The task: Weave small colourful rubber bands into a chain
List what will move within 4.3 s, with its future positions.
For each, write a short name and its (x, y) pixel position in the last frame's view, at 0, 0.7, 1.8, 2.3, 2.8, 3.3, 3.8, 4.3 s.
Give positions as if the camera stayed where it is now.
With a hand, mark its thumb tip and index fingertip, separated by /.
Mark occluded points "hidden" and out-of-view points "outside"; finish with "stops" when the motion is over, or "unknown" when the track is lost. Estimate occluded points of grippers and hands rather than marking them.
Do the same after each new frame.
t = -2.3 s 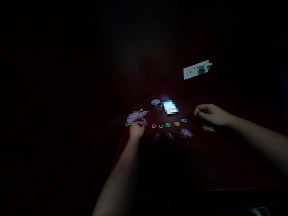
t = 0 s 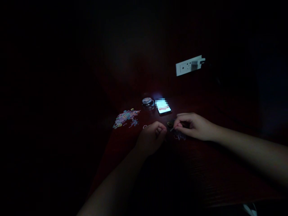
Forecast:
small pale green rubber band: (172, 129) (172, 132) (189, 120) (200, 122) hidden hidden hidden hidden
left hand: (165, 130)/(166, 132) (169, 133)/(170, 133) (157, 127)/(155, 131) (149, 124)/(147, 129) (145, 122)/(144, 127) (138, 126)/(137, 122) (139, 128)/(135, 119) (141, 127)/(139, 122)
right hand: (176, 128)/(176, 130) (176, 133)/(177, 134) (189, 118)/(189, 120) (203, 124)/(202, 124) (201, 125)/(200, 122) (194, 116)/(198, 115) (192, 117)/(197, 116) (192, 117)/(197, 116)

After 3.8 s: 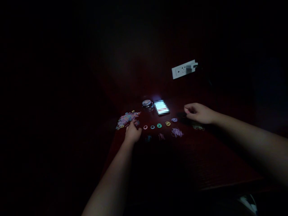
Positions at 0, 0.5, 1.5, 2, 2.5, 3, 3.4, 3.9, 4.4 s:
left hand: (140, 128)/(136, 120) (142, 127)/(140, 123) (139, 125)/(140, 123) (137, 125)/(137, 122) (135, 125)/(134, 121) (138, 127)/(139, 124) (138, 126)/(139, 127) (134, 123)/(135, 122) (133, 121)/(133, 122)

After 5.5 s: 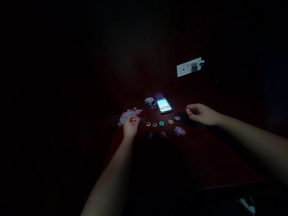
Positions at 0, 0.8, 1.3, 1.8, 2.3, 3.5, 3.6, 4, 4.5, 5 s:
small pink rubber band: hidden (141, 118) (159, 118) (163, 121) (163, 122) (165, 132) (165, 132) (164, 133) (163, 134) (165, 135)
left hand: (139, 120)/(137, 118) (140, 117)/(140, 115) (158, 120)/(153, 115) (162, 125)/(159, 119) (160, 123)/(158, 118) (161, 131)/(166, 127) (161, 131)/(166, 127) (161, 132)/(164, 127) (158, 135)/(159, 134) (164, 135)/(164, 135)
right hand: (189, 117)/(192, 116) (189, 117)/(192, 116) (161, 121)/(158, 119) (165, 121)/(166, 123) (166, 122)/(165, 123) (169, 134)/(170, 134) (169, 134)/(169, 135) (169, 135)/(169, 136) (171, 133)/(169, 134) (169, 135)/(168, 135)

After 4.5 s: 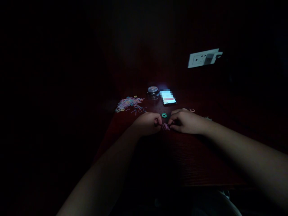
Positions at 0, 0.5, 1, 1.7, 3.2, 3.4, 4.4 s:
left hand: (158, 127)/(160, 126) (165, 127)/(164, 127) (165, 127)/(164, 127) (141, 113)/(144, 112) (162, 117)/(157, 116) (162, 116)/(159, 115) (163, 117)/(163, 115)
right hand: (173, 127)/(171, 127) (170, 128)/(169, 129) (171, 128)/(169, 128) (173, 119)/(172, 121) (169, 117)/(167, 117) (169, 117)/(168, 119) (168, 120)/(168, 118)

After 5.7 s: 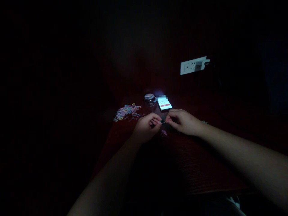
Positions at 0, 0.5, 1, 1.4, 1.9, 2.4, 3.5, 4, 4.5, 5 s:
small purple rubber band: (164, 123) (177, 125) (177, 127) (176, 127) hidden hidden hidden hidden hidden hidden
small blue rubber band: hidden hidden hidden hidden hidden hidden (144, 122) (147, 119) (150, 120) (152, 120)
left hand: (160, 124)/(161, 121) (161, 126)/(162, 122) (161, 126)/(162, 123) (162, 126)/(162, 123) (142, 118)/(144, 114) (140, 123)/(141, 117) (142, 121)/(142, 122) (144, 118)/(145, 119) (147, 120)/(147, 121) (149, 121)/(149, 120)
right hand: (167, 122)/(168, 124) (179, 122)/(179, 124) (180, 125)/(179, 128) (180, 125)/(177, 128) (178, 119)/(174, 121) (176, 116)/(171, 118) (172, 117)/(169, 120) (172, 118)/(169, 120) (172, 117)/(169, 120) (175, 118)/(172, 120)

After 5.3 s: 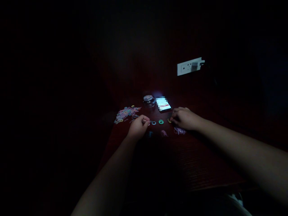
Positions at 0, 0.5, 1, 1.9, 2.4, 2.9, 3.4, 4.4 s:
small blue rubber band: (152, 122) (153, 122) (161, 122) stops
left hand: (149, 122)/(149, 121) (151, 122)/(151, 122) (158, 122)/(158, 122) (159, 123)/(160, 121) (159, 122)/(159, 121) (159, 123)/(159, 122) (159, 122)/(160, 120) (159, 122)/(160, 122)
right hand: (172, 120)/(170, 122) (170, 121)/(168, 119) (164, 125)/(163, 124) (164, 123)/(165, 123) (165, 122)/(165, 124) (165, 122)/(165, 124) (165, 123)/(165, 125) (165, 122)/(163, 119)

